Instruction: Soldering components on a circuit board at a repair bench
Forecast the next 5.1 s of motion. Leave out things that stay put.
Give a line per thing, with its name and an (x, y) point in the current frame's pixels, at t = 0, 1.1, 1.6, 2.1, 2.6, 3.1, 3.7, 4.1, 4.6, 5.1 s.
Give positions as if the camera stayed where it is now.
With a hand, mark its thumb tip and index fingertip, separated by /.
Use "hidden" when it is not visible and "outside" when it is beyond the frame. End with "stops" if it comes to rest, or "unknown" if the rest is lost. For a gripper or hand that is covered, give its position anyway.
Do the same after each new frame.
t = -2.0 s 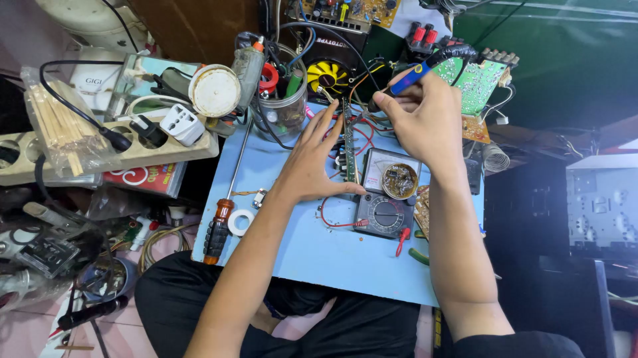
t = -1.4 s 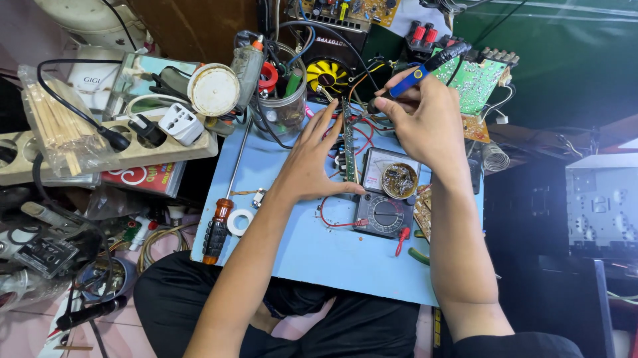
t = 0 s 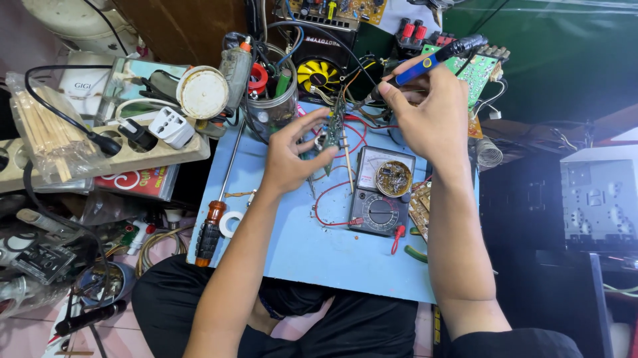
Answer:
blue-handled soldering iron: (410, 75) (392, 78) (388, 80) (389, 79) (389, 79) (388, 80) (386, 80) (387, 80) (387, 85) (387, 86)
left hand: (337, 151)/(326, 109) (339, 146)/(339, 126) (332, 142)/(330, 136) (321, 137)/(332, 128) stops
right hand: (385, 84)/(397, 76) (367, 92)/(381, 84) (363, 94)/(377, 84) (363, 96)/(379, 85) (364, 94)/(379, 85) (362, 94)/(378, 85) (361, 96)/(377, 90) (361, 95)/(378, 88) (362, 106)/(374, 92) (356, 109)/(376, 104)

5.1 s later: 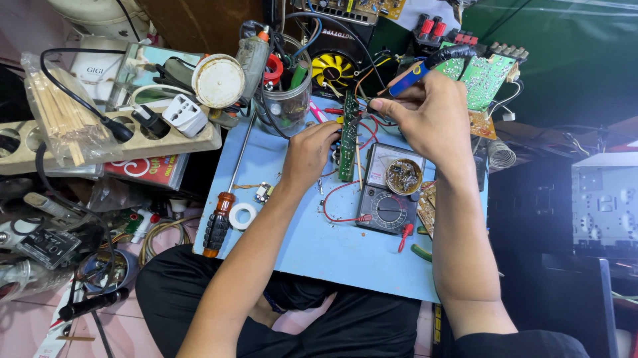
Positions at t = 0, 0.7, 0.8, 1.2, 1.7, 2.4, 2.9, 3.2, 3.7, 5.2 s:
blue-handled soldering iron: (405, 82) (424, 74) (420, 75) (447, 71) (467, 87) (466, 97) (453, 109) (455, 109) (481, 79) (415, 83)
left hand: (336, 134)/(344, 125) (339, 136)/(344, 126) (339, 136)/(344, 127) (334, 131)/(338, 125) (339, 136)/(346, 130) (345, 137)/(345, 128) (346, 139)/(345, 131) (349, 139)/(349, 131) (346, 141)/(347, 131) (338, 137)/(345, 137)
right hand: (372, 103)/(392, 99) (393, 85)/(411, 78) (388, 88)/(407, 81) (416, 82)/(438, 68) (441, 103)/(448, 87) (444, 111)/(452, 100) (439, 128)/(437, 126) (440, 128)/(442, 127) (447, 86)/(461, 82) (391, 99)/(401, 90)

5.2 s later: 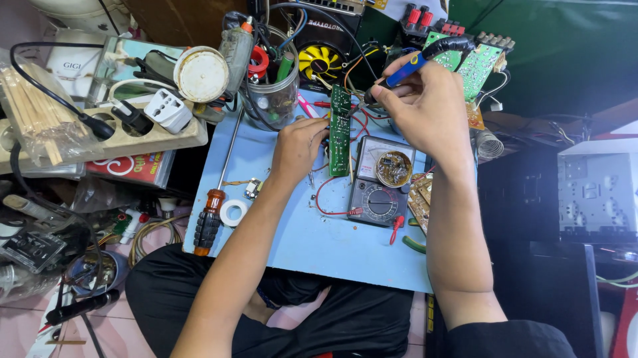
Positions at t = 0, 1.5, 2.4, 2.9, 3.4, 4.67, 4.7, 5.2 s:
blue-handled soldering iron: (401, 74) (376, 96) (379, 97) (377, 98) (379, 97) stops
right hand: (377, 90)/(387, 81) (366, 115)/(365, 112) (370, 117)/(371, 109) (368, 119)/(366, 115) (365, 117)/(367, 114) (355, 112)/(375, 113) (355, 112)/(376, 113) (356, 112)/(383, 114)

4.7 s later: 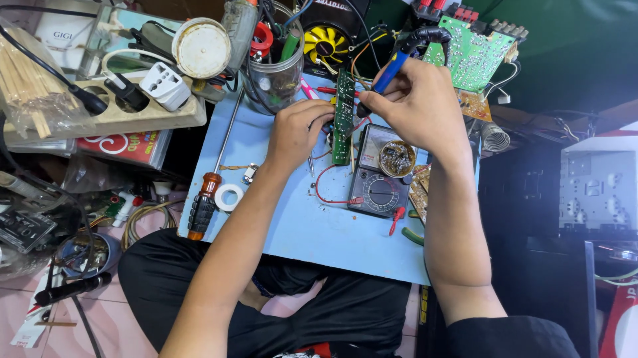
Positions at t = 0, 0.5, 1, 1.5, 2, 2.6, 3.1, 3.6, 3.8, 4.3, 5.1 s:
blue-handled soldering iron: (387, 77) (388, 75) (388, 80) (389, 80) (392, 80) (393, 84) (391, 85) (386, 95) (384, 98) (402, 101) (390, 96)
right hand: (360, 96)/(382, 97) (361, 96)/(390, 98) (360, 100)/(385, 105) (361, 99)/(390, 104) (366, 97)/(399, 103) (365, 103)/(386, 105) (363, 105)/(385, 105) (363, 116)/(374, 116) (362, 119)/(371, 116) (381, 124)/(377, 106) (367, 118)/(371, 113)

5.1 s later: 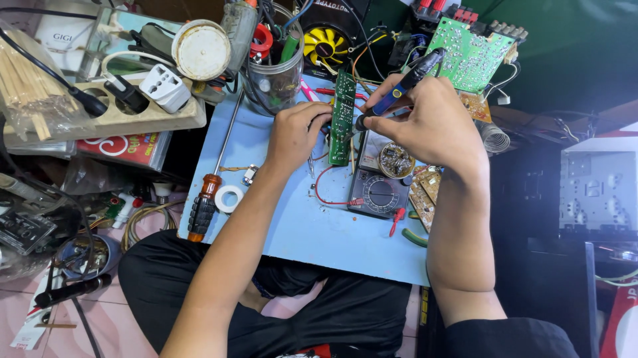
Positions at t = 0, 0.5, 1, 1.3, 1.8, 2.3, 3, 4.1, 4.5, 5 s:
left hand: (329, 115)/(334, 111) (329, 110)/(334, 95) (333, 101)/(339, 101) (330, 107)/(334, 100) (339, 109)/(340, 84) (337, 100)/(342, 95) (337, 104)/(343, 99) (331, 111)/(342, 99) (328, 112)/(340, 107) (329, 113)/(340, 107)

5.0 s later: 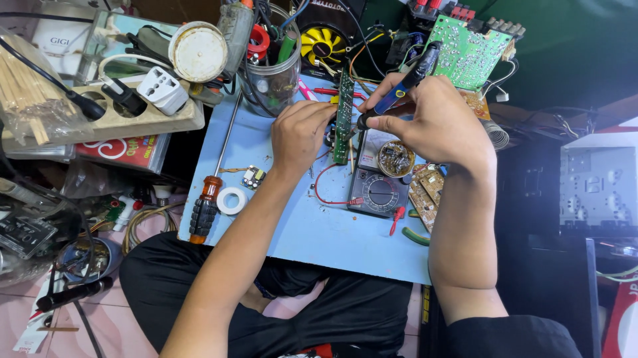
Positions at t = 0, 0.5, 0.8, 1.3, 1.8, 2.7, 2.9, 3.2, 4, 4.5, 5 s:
blue-handled soldering iron: (390, 98) (381, 99) (393, 102) (380, 104) (389, 105) (383, 101) (383, 102) (387, 100) (389, 92) (412, 64) (415, 48)
right hand: (366, 122)/(373, 113) (362, 124)/(357, 112) (371, 124)/(367, 116) (360, 129)/(359, 122) (367, 129)/(363, 121) (363, 125)/(362, 119) (364, 126)/(360, 119) (367, 125)/(367, 118) (368, 116)/(363, 103) (382, 89)/(387, 68) (385, 60)/(400, 56)

